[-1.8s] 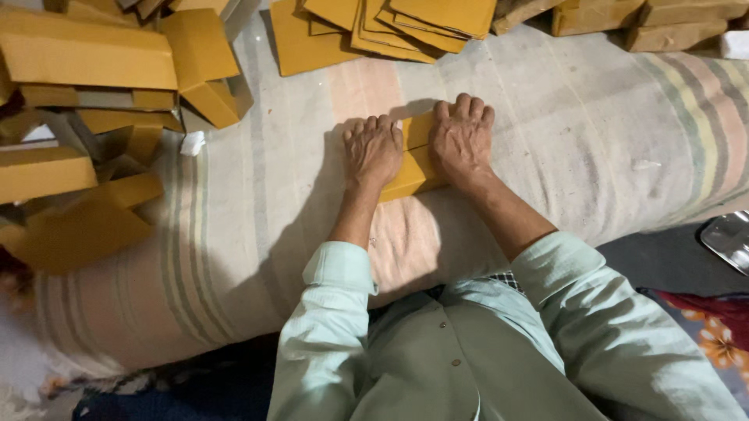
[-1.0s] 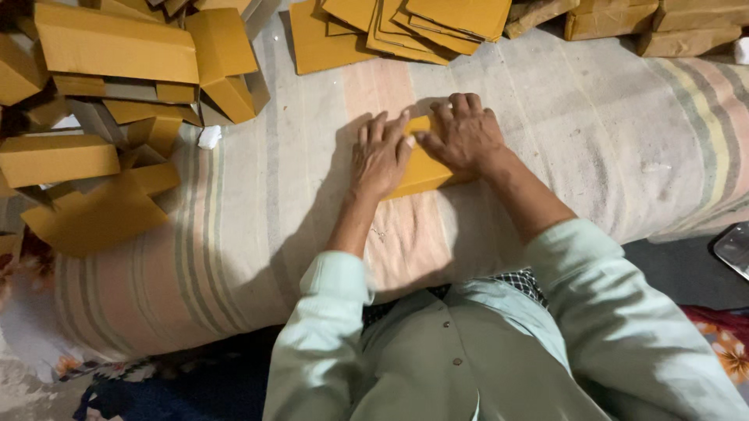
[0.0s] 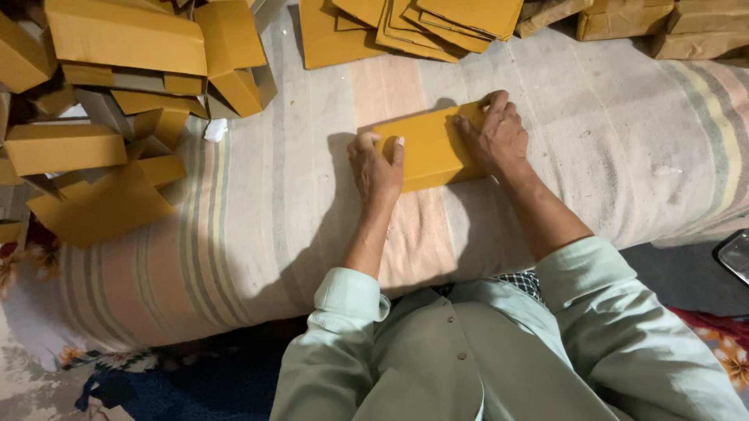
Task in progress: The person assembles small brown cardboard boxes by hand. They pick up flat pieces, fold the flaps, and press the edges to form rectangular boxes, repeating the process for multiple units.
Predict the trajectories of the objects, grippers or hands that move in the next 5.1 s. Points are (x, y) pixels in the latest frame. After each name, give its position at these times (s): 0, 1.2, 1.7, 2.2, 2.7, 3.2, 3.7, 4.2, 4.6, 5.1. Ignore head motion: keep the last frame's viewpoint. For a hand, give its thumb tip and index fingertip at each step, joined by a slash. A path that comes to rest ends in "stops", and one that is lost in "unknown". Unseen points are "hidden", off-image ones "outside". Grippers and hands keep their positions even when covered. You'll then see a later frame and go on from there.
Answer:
small brown cardboard box: (433, 149) (439, 166) (432, 171) (435, 176) (438, 176) (439, 175) (448, 174) (439, 175) (445, 172) (435, 174)
left hand: (401, 142)/(376, 138) (413, 213)/(392, 168) (397, 198)/(396, 178) (394, 195)/(390, 179) (453, 153)/(438, 126) (445, 145)/(425, 130) (427, 142)/(416, 146) (411, 144)/(408, 142) (431, 175)/(421, 137) (425, 229)/(409, 160)
right hand: (458, 121)/(486, 104) (505, 201)/(478, 149) (420, 160)/(445, 119) (434, 152)/(452, 117) (464, 148)/(476, 121) (459, 148)/(477, 132) (470, 146)/(479, 132) (426, 146)/(434, 140) (450, 209)/(463, 133) (452, 194)/(441, 144)

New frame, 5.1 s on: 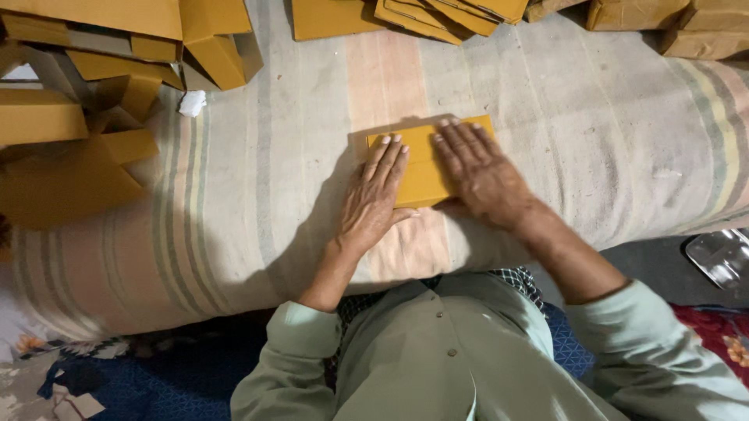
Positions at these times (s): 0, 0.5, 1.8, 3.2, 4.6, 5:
small brown cardboard box: (431, 163) (435, 159) (428, 165) (428, 166) outside hidden
left hand: (417, 219)/(404, 146) (425, 157)/(396, 126) (395, 148)/(374, 120) (412, 134)/(390, 133) outside unknown
right hand: (447, 184)/(439, 131) (438, 157)/(471, 115) (457, 128)/(476, 97) (446, 127)/(466, 126) (461, 198)/(476, 159) (450, 207)/(465, 169)

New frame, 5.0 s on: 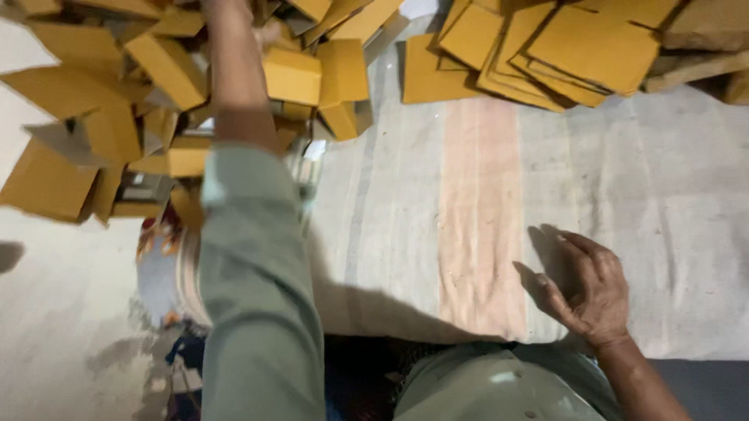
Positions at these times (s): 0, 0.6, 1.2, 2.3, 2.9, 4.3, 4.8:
brown folding cardboard box: (603, 35) (603, 35) (607, 29) (491, 177) (517, 223) (515, 211) (523, 214)
right hand: (541, 275)/(561, 238) (567, 262)/(577, 232) (624, 96)/(628, 63) (581, 228)/(601, 192) (616, 238)/(618, 189) (600, 205)/(617, 164) (574, 187)/(592, 145)

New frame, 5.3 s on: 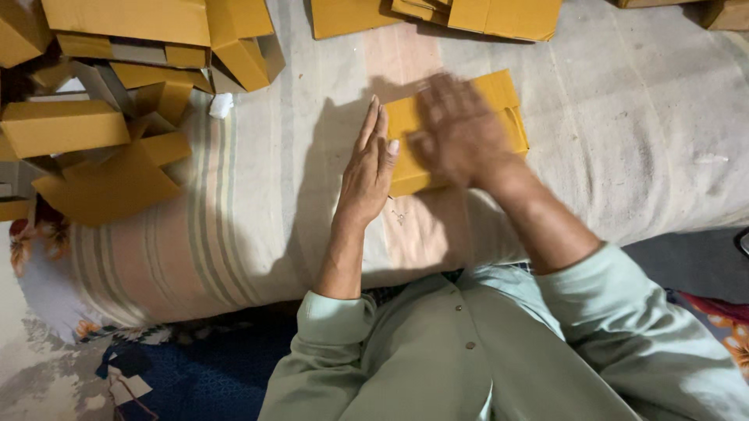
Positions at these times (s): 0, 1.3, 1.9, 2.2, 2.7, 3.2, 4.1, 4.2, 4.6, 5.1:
brown folding cardboard box: (453, 132) (450, 131) (450, 133) (451, 133) (450, 137) (448, 137) (450, 129) (454, 131) (455, 158) (463, 134)
left hand: (393, 142)/(380, 106) (468, 89)/(451, 85) (404, 100)/(392, 100) (400, 102)/(388, 99) (400, 102)/(391, 104) (394, 100)/(390, 101) (394, 123)/(373, 120) (390, 125)/(396, 132) (405, 171)/(380, 119) (405, 177)/(398, 123)
right hand: (410, 136)/(423, 88) (481, 119)/(502, 68) (457, 112)/(479, 64) (421, 126)/(433, 81) (429, 107)/(449, 71) (453, 96)/(476, 87) (472, 105)/(507, 74) (476, 106)/(503, 84) (504, 148)/(515, 98) (506, 169)/(544, 79)

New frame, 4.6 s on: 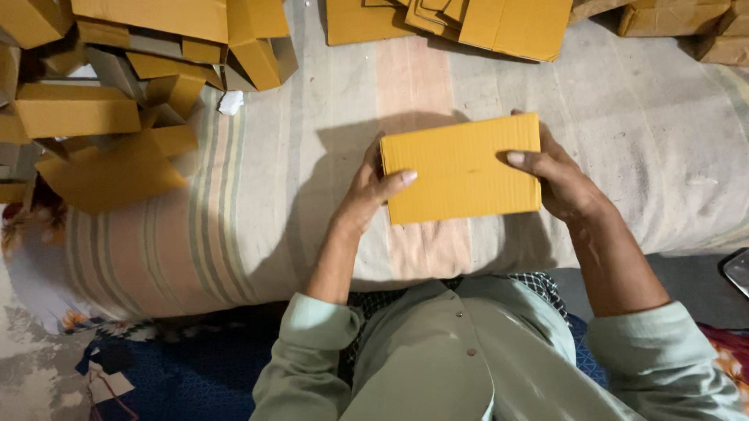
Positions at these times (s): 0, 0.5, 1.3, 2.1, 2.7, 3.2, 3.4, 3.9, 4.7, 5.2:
brown folding cardboard box: (461, 168) (470, 145) (470, 160) (469, 159) (471, 156) (473, 157) (472, 156) (471, 159) (468, 159) (463, 161)
left hand: (413, 177)/(389, 127) (409, 184)/(409, 131) (436, 173)/(413, 137) (423, 167)/(416, 137) (393, 170)/(387, 141) (408, 179)/(402, 146) (387, 176)/(375, 145) (409, 167)/(403, 142) (449, 130)/(428, 127) (441, 158)/(395, 131)
right hand: (510, 161)/(520, 116) (510, 182)/(552, 97) (493, 180)/(528, 133) (490, 160)/(519, 122) (396, 161)/(405, 121) (434, 144)/(454, 108) (383, 160)/(391, 121) (488, 128)/(511, 96) (491, 138)/(511, 105) (482, 158)/(520, 108)

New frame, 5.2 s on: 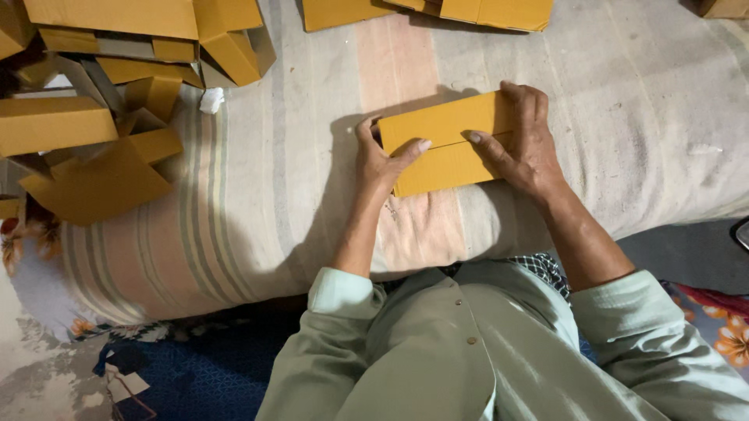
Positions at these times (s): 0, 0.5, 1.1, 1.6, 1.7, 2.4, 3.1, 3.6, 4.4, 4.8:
brown folding cardboard box: (451, 143) (443, 128) (453, 131) (446, 138) (453, 136) (455, 137) stops
left hand: (428, 142)/(380, 116) (428, 174)/(405, 116) (396, 169)/(378, 140) (395, 176)/(381, 142) (395, 175)/(380, 142) (405, 151)/(394, 119) (450, 131)/(413, 96) (434, 121)/(413, 105) (413, 102)/(410, 100) (413, 99)/(407, 106)
right hand: (469, 140)/(507, 82) (488, 163)/(486, 104) (362, 167)/(377, 120) (440, 110)/(463, 67) (403, 127)/(419, 85) (463, 98)/(482, 89) (461, 119)/(495, 84) (464, 115)/(501, 91) (423, 106)/(434, 105) (467, 99)/(493, 94)

